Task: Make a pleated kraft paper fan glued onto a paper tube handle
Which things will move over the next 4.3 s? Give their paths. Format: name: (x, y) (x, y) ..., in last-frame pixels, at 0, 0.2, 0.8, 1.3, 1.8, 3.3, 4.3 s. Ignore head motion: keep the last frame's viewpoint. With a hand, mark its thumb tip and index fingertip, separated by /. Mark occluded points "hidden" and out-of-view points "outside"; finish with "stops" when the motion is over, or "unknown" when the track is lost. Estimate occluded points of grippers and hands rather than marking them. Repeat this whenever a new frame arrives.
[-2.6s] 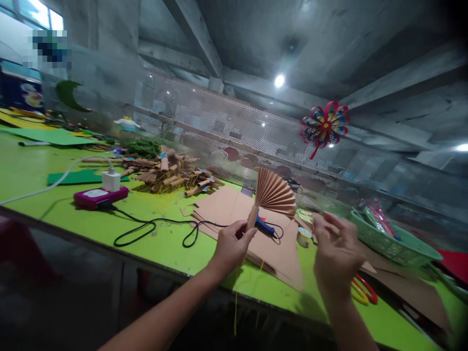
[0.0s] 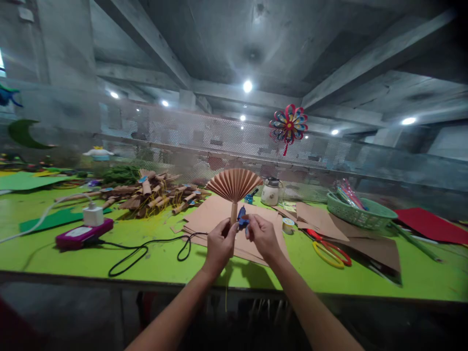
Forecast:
pleated kraft paper fan with tube handle: (234, 195) (234, 189) (234, 191) (241, 195) (238, 195) (221, 191) (203, 211)
left hand: (238, 225)/(238, 224) (240, 222)/(239, 219) (240, 222)/(241, 223) (247, 227)/(245, 228) (246, 234)/(246, 230) (244, 227)/(239, 230) unknown
right hand: (250, 216)/(242, 220) (242, 223)/(234, 226) (242, 237)/(237, 251) (236, 253)/(232, 261) (236, 255)/(232, 267) (230, 261)/(221, 267) (237, 262)/(236, 276)

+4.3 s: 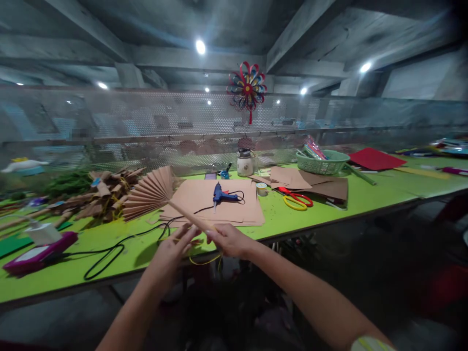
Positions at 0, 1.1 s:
pleated kraft paper fan with tube handle: (161, 198) (151, 245)
right hand: (208, 232)/(210, 243) (220, 257)/(229, 271)

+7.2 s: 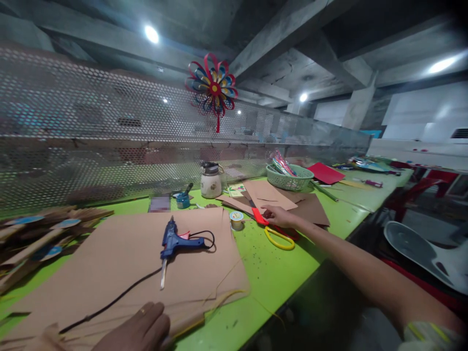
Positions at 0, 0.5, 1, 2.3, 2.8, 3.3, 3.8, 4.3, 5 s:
kraft paper strip: hidden (231, 202) hidden (267, 218) outside outside outside outside outside
right hand: (266, 220)/(261, 208) (240, 207)/(241, 204) unknown

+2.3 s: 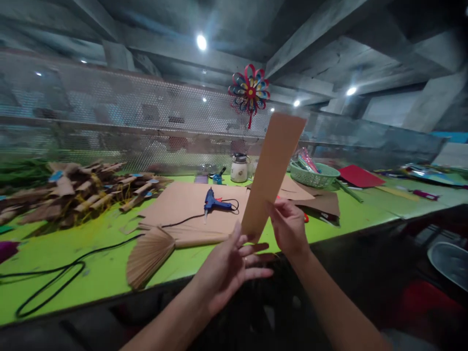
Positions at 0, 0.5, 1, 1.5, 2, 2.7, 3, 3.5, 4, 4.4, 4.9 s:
kraft paper strip: (272, 175) (249, 301) (239, 257) (234, 266) (235, 273) (234, 288) (231, 296) (229, 294) (232, 285) (228, 277) (221, 267)
left hand: (240, 225)/(261, 236) (247, 251)/(247, 241) (227, 258)/(238, 247) (236, 265)/(241, 256) (237, 271)/(243, 265) (230, 274)/(232, 276) (225, 273)/(225, 281) (224, 266)/(222, 277) (228, 257)/(223, 272) (221, 253)/(219, 266) (209, 260)/(207, 267)
right hand: (268, 210)/(268, 213) (259, 301)/(243, 295) (244, 273)/(248, 294) (239, 285)/(242, 304) (245, 291)/(246, 287) (244, 299)/(250, 318) (240, 309)/(243, 318) (231, 334)/(224, 322) (236, 330)/(237, 328) (230, 334)/(230, 334) (247, 293)/(253, 308)

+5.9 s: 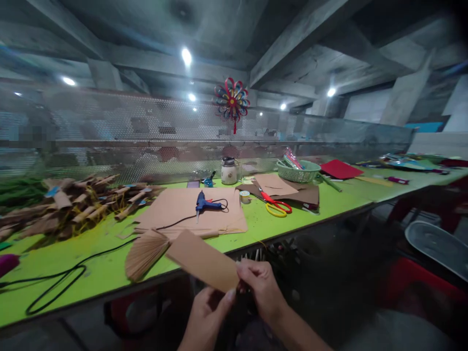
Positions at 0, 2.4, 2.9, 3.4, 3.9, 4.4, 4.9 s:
kraft paper strip: (205, 261) (200, 260) (198, 263) (207, 269) stops
scissors with red and yellow handles: (276, 207) (252, 299) (251, 300) (255, 298) stops
left hand: (235, 290)/(233, 284) (189, 268)/(192, 260) (189, 268)/(191, 260) (197, 274)/(204, 269) (196, 277)/(205, 272) stops
right hand: (239, 265)/(242, 289) (275, 307)/(242, 310) (273, 300)/(243, 313) (273, 295)/(241, 310) (278, 294)/(243, 309) (272, 296)/(243, 309) (272, 293)/(245, 305)

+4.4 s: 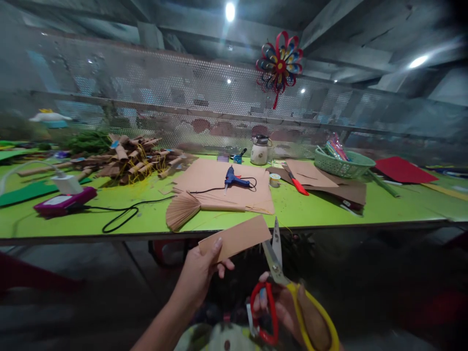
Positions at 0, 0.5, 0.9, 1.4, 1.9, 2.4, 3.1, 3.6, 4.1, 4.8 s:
kraft paper strip: (235, 238) (236, 239) (231, 234) (230, 235) (229, 238) (230, 240) (233, 239) (208, 221) (215, 231) (234, 240)
scissors with red and yellow handles: (281, 279) (281, 278) (280, 276) (280, 278) (274, 279) (274, 279) (277, 279) (306, 278) (308, 232) (310, 208)
left hand: (226, 241)/(231, 242) (225, 241)/(232, 240) (219, 237)/(228, 236) (218, 237)/(224, 232) (215, 237)/(215, 256) (220, 240)/(210, 232) (220, 242)/(214, 237) (197, 228)/(190, 223) (202, 233)/(197, 228) (220, 239)/(216, 232)
right hand: (297, 282)/(263, 282) (297, 278)/(266, 279) (296, 280)/(267, 275) (296, 285)/(266, 278) (283, 288)/(258, 282) (276, 285)/(257, 281) (292, 286)/(263, 278) (302, 284)/(290, 273) (300, 237)/(301, 221) (304, 205)/(300, 196)

